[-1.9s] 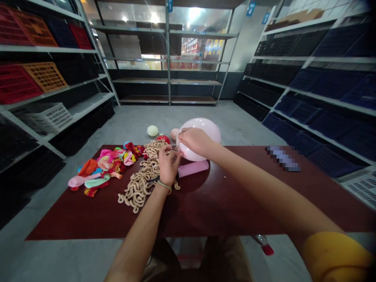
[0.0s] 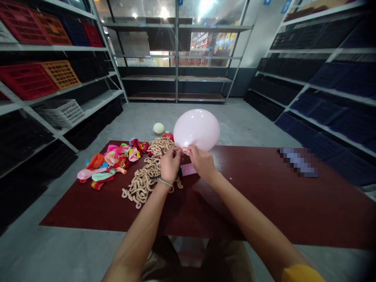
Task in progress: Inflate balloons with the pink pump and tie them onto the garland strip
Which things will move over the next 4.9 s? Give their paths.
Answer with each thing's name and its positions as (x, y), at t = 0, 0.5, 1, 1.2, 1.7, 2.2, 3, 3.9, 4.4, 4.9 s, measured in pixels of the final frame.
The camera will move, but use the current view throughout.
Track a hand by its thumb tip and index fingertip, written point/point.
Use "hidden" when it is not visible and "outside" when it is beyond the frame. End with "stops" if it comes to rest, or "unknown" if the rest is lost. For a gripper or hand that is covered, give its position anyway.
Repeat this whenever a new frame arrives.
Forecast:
inflated pale pink balloon: (197, 130) (190, 135) (194, 135) (197, 137) (200, 137) (201, 138) (200, 137) (195, 134) (192, 133) (196, 135)
left hand: (181, 150)/(182, 151) (184, 153)/(185, 148) (190, 154)/(190, 156) (186, 151)/(187, 152) (190, 154)/(189, 161) (187, 152)/(189, 161) (182, 147)/(185, 156) (190, 153)/(190, 156) (181, 149)/(179, 151) (188, 153)/(187, 155)
right hand: (188, 151)/(189, 150) (192, 146)/(192, 145) (191, 145)/(190, 141) (193, 151)/(194, 150) (194, 149)/(191, 150) (188, 144)/(183, 143) (193, 144)/(192, 148) (196, 157)/(194, 158) (205, 152)/(201, 153) (203, 153)/(199, 151)

